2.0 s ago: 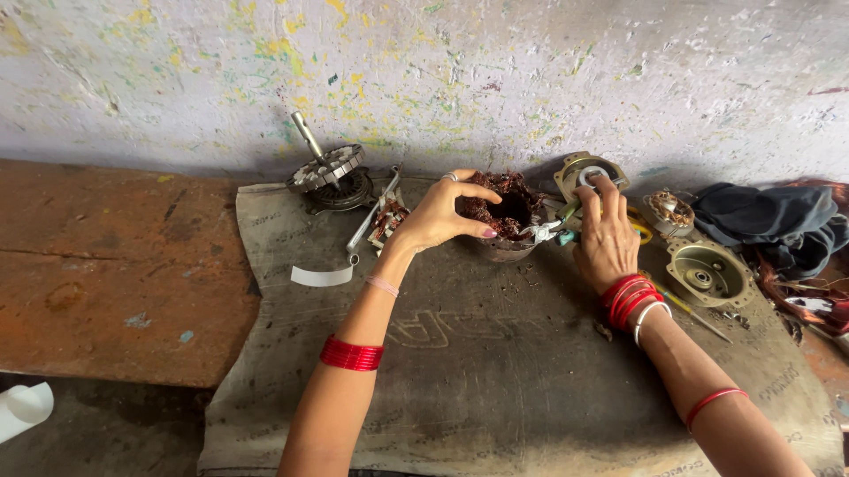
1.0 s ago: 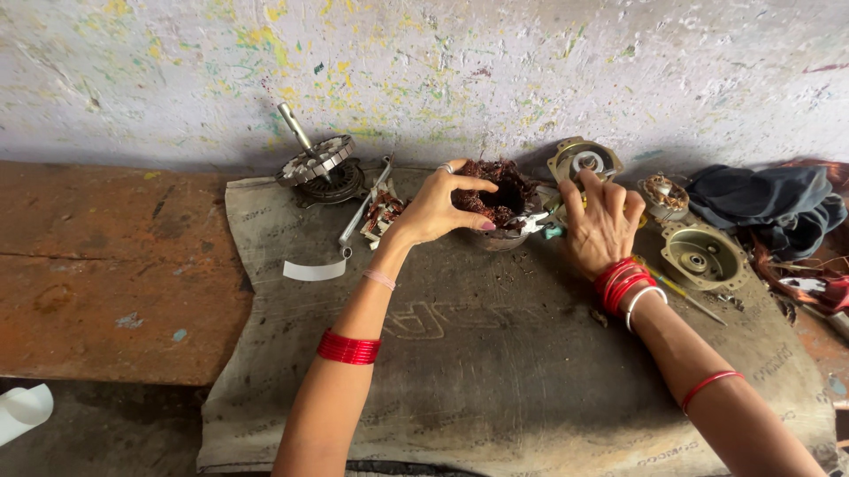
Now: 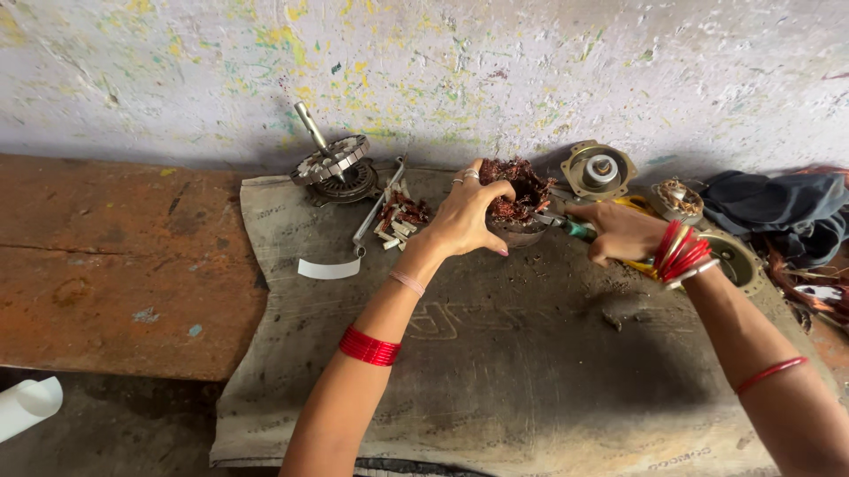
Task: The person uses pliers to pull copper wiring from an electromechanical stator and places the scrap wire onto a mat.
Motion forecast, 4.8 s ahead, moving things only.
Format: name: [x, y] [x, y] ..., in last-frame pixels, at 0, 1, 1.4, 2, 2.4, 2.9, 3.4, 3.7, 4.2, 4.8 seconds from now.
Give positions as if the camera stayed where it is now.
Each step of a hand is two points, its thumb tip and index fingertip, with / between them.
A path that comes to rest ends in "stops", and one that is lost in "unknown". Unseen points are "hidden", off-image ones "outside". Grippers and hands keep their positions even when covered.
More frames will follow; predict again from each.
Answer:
right hand: [600, 262]/[556, 205] [582, 254]/[590, 194] [576, 255]/[578, 209] [568, 252]/[570, 209] [596, 249]/[573, 217] [599, 256]/[573, 217] [599, 265]/[592, 226] [607, 263]/[599, 211] [585, 260]/[610, 206] [590, 266]/[603, 210]

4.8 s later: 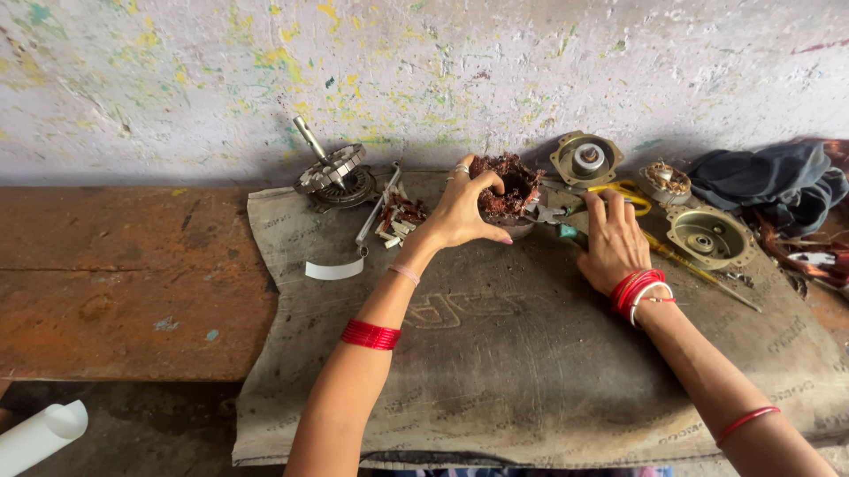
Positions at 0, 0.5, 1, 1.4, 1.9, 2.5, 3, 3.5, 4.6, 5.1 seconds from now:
green-handled pliers: [573, 225] [568, 218] [566, 223] [563, 226] [566, 225] [572, 221] [583, 231] [566, 236] stops
left hand: [509, 238]/[500, 190] [509, 234]/[498, 187] [510, 235]/[497, 190] [511, 235]/[499, 187] [518, 234]/[500, 189] [515, 239]/[504, 182] [514, 190]/[513, 187] [485, 158]/[499, 129] [511, 195]/[512, 188] [510, 197]/[521, 197]
right hand: [581, 247]/[587, 193] [576, 249]/[584, 184] [568, 243]/[580, 188] [571, 248]/[573, 208] [583, 246]/[568, 207] [586, 240]/[572, 216] [587, 248]/[591, 201] [586, 258]/[586, 214] [573, 256]/[585, 239] [583, 250]/[598, 246]

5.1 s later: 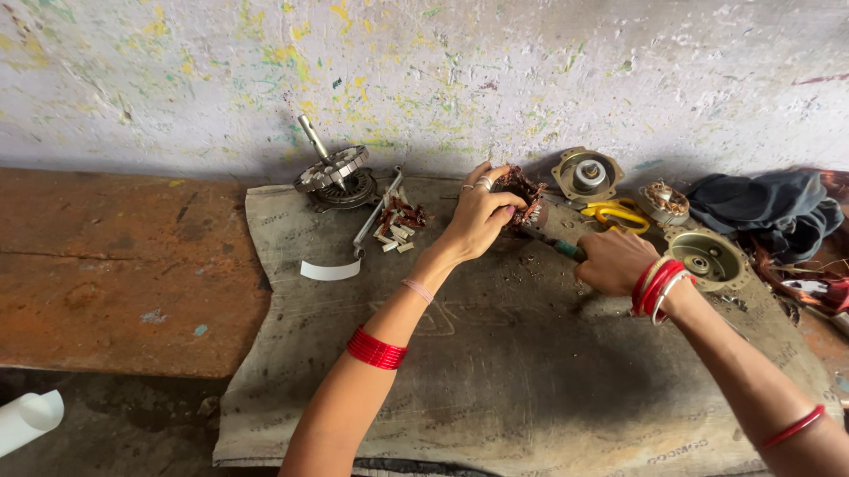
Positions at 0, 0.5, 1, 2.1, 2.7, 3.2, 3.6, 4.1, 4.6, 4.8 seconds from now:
green-handled pliers: [565, 248] [569, 240] [568, 243] [579, 246] [568, 235] [571, 247] [573, 245] [574, 242] [618, 249] [611, 235]
left hand: [512, 210]/[523, 210] [512, 209]/[525, 210] [508, 209]/[523, 210] [509, 213]/[526, 212] [511, 215]/[526, 208] [526, 209]/[486, 162] [506, 203]/[474, 167] stops
right hand: [583, 266]/[599, 262] [590, 265]/[606, 263] [583, 264]/[583, 267] [572, 257]/[599, 253] [563, 250]/[601, 259] [583, 270]/[586, 263] [595, 275]/[581, 273] [600, 258]/[576, 277] [613, 272]/[616, 286] [615, 250]/[617, 192]

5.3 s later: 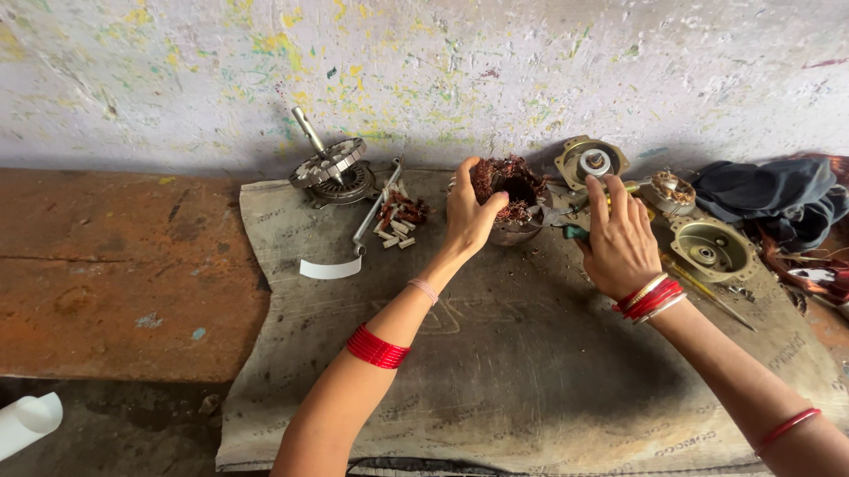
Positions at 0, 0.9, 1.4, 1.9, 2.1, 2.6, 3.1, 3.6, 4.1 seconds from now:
green-handled pliers: [577, 225] [572, 230] [570, 237] [564, 243] [564, 243] [571, 235] [572, 240] [571, 239] [574, 221]
right hand: [585, 240]/[595, 174] [589, 251]/[594, 214] [587, 261]/[573, 225] [570, 278]/[570, 239] [573, 282]/[568, 239] [599, 262]/[560, 228] [586, 273]/[544, 228] [584, 254]/[581, 228] [599, 243]/[601, 205]

